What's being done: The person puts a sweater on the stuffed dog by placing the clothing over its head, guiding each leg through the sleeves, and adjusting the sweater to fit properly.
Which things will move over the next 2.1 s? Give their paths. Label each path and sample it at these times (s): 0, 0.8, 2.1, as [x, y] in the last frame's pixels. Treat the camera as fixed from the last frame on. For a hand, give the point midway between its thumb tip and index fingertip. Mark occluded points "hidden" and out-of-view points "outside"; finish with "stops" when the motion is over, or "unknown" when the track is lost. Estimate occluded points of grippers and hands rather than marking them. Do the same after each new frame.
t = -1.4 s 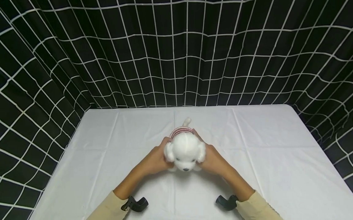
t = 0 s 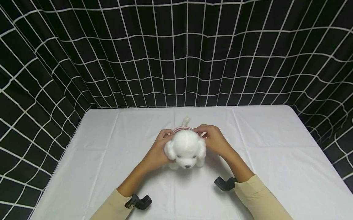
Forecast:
white stuffed dog: [186, 147] [185, 147] [189, 129]
left hand: [186, 145] [183, 145] [187, 130]

